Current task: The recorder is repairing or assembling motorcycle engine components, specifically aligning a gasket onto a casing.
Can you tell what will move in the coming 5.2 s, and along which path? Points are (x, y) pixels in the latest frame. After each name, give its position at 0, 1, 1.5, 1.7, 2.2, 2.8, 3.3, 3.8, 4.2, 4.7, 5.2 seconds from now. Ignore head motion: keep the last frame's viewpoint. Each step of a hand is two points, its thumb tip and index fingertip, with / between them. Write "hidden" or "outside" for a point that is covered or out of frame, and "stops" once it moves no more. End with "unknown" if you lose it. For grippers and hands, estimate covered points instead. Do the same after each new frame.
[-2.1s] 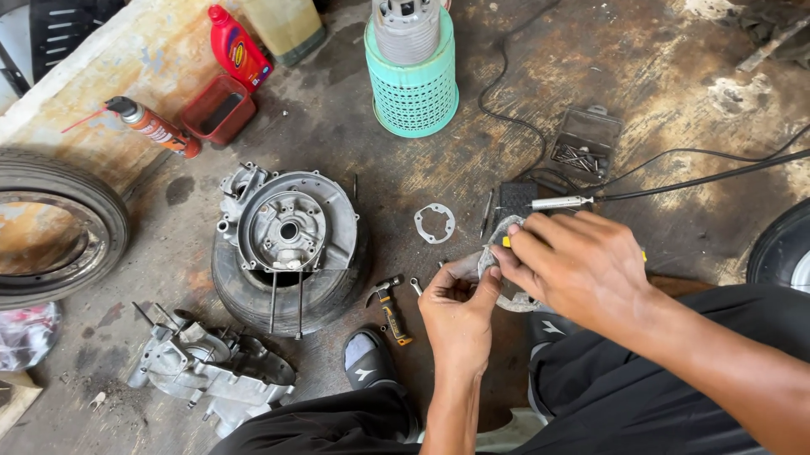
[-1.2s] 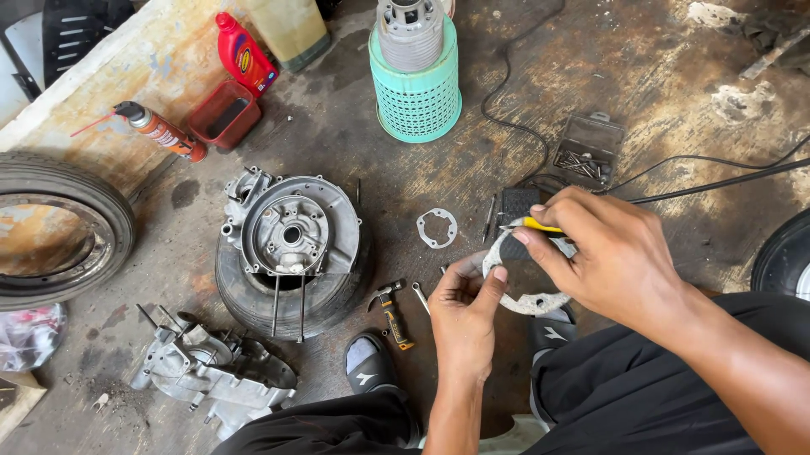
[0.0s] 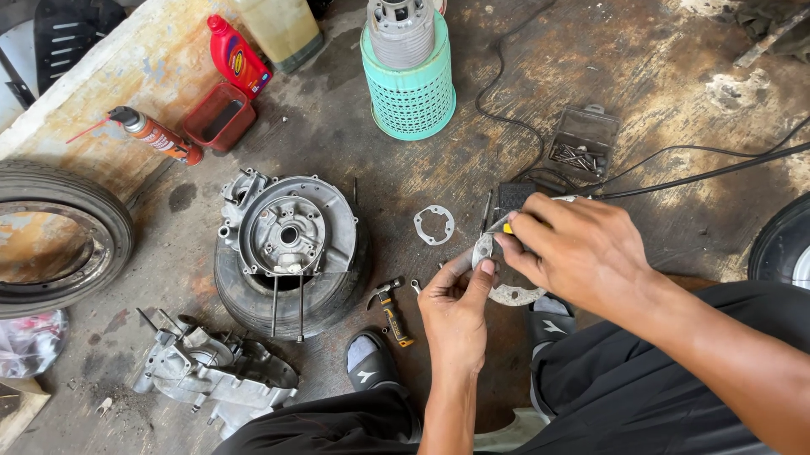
yellow utility knife: (509, 229) (515, 226) (510, 230) (507, 234) (506, 232) (501, 240) (498, 241) (502, 232) (495, 244) stops
right hand: (508, 232)/(526, 230) (515, 228)/(537, 230) (509, 231)/(530, 232) (506, 238)/(527, 237) (505, 234)/(526, 235) (495, 241)/(520, 244) (494, 240)/(517, 246) (501, 233)/(521, 236) (490, 245)/(514, 247) (497, 245)/(510, 238) (496, 248)/(508, 241)

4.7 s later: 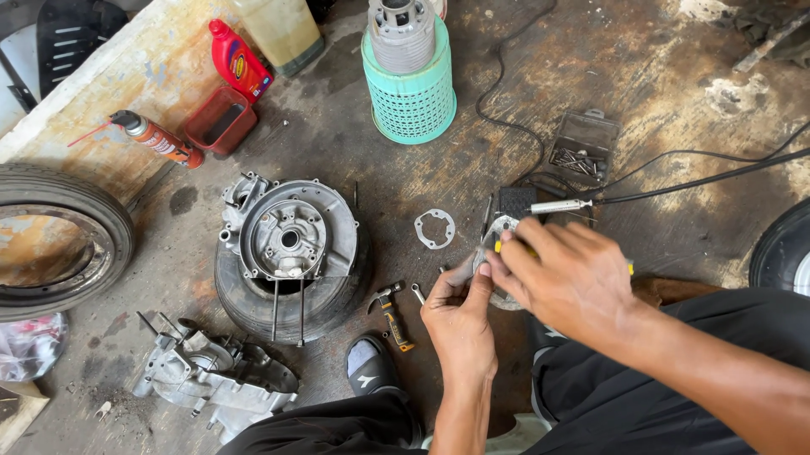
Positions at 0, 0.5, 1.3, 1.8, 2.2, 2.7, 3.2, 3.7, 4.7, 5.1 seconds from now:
yellow utility knife: (500, 246) (497, 250) (498, 252) (534, 219) (526, 228) (526, 233) (522, 245) (521, 248) (526, 232) (519, 236)
left hand: (486, 271)/(486, 263) (486, 272)/(485, 261) (485, 271)/(486, 264) (492, 273)/(479, 248) (492, 275)/(485, 251) (496, 278)/(487, 247) (499, 279)/(489, 244) (495, 270)/(491, 243) (493, 274)/(491, 249) (486, 270)/(488, 249)
right hand: (499, 253)/(513, 246) (499, 256)/(511, 249) (496, 259)/(513, 255) (525, 225)/(543, 216) (527, 235)/(534, 223) (515, 234)/(528, 232) (511, 239)/(524, 236) (507, 249)/(520, 241) (517, 233)/(529, 225) (512, 240)/(527, 236)

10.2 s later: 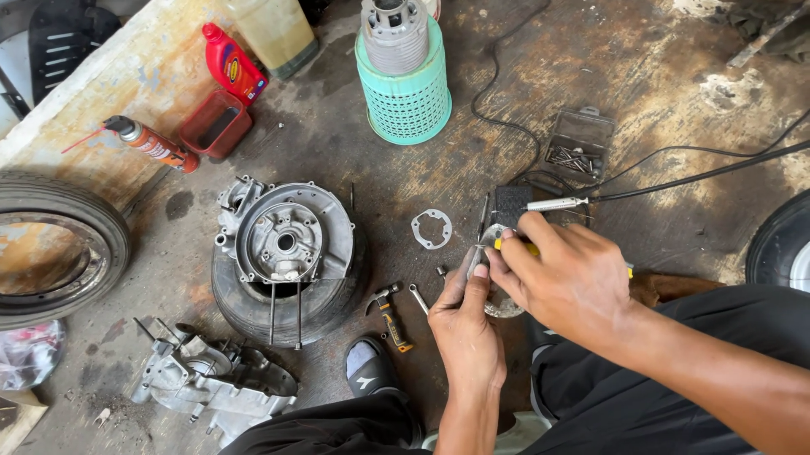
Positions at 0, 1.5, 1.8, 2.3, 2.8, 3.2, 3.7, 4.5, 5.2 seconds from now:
silver metal ring gasket: (481, 250) (494, 235) (501, 237) (501, 243) (500, 242) (500, 244) (496, 249) (489, 250) (505, 247)
yellow utility knife: (509, 245) (557, 228) (559, 228) (550, 235) (550, 228) (541, 226) (524, 235) (518, 239) (554, 228)
left hand: (481, 273)/(485, 251) (476, 262)/(483, 251) (489, 264)/(491, 249) (491, 267)/(494, 251) (492, 267)/(493, 249) (498, 268)/(498, 249) (495, 266)/(497, 248) (485, 262)/(488, 241) (498, 268)/(492, 245)
right hand: (500, 248)/(512, 241) (533, 240)/(547, 230) (542, 245)/(552, 228) (536, 249)/(548, 233) (536, 238)/(547, 222) (537, 231)/(545, 223) (521, 239)/(541, 236) (516, 246)/(526, 234) (535, 241)/(536, 221)

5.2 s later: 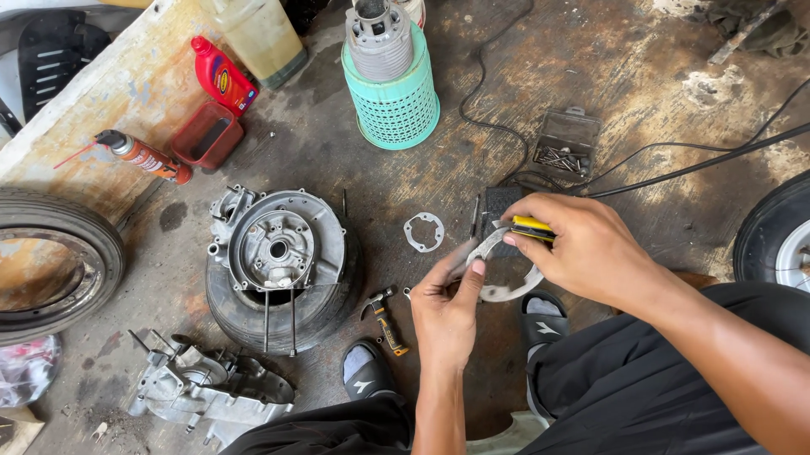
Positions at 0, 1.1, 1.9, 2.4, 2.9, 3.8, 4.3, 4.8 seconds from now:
silver metal ring gasket: (486, 248) (475, 246) (476, 245) (474, 248) (473, 247) (473, 247) (476, 230) (487, 245)
yellow utility knife: (532, 227) (503, 229) (502, 239) (505, 231) (500, 234) (500, 236) (559, 200) (544, 221)
left hand: (481, 269)/(474, 247) (480, 274)/(478, 242) (481, 271)/(475, 242) (478, 271)/(472, 241) (475, 271)/(471, 245) (476, 271)/(471, 246) (455, 264)/(470, 246) (469, 273)/(466, 253)
right hand: (514, 242)/(513, 222) (499, 229)/(519, 225) (497, 239)/(517, 236) (499, 233)/(517, 225) (495, 234)/(516, 232) (494, 235)/(518, 235) (534, 199)/(544, 194) (524, 240)/(525, 211)

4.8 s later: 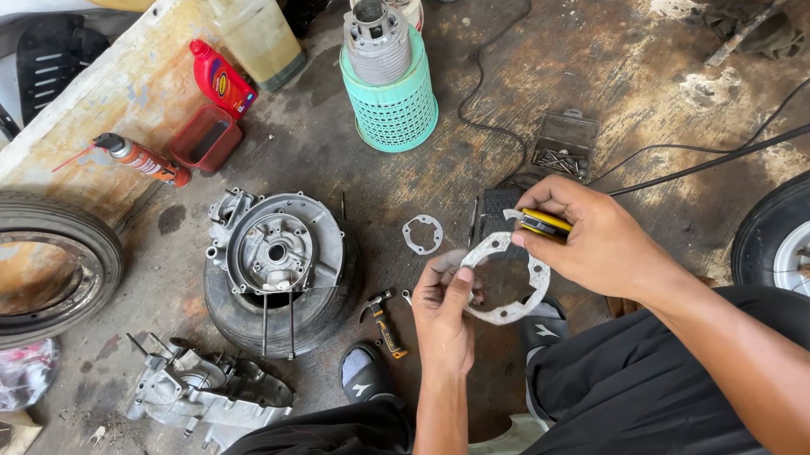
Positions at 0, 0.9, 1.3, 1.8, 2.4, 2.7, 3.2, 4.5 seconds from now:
yellow utility knife: (543, 224) (498, 251) (497, 240) (500, 252) (499, 247) (498, 250) (500, 243) (629, 276)
left hand: (468, 276)/(466, 256) (477, 270)/(479, 257) (477, 274)/(478, 254) (481, 276)/(482, 253) stops
right hand: (524, 243)/(524, 214) (492, 250)/(519, 252) (495, 243)/(517, 243) (496, 255)/(518, 258) (498, 249)/(521, 255) (497, 251)/(517, 254) (501, 245)/(518, 249) (501, 252)/(518, 255)

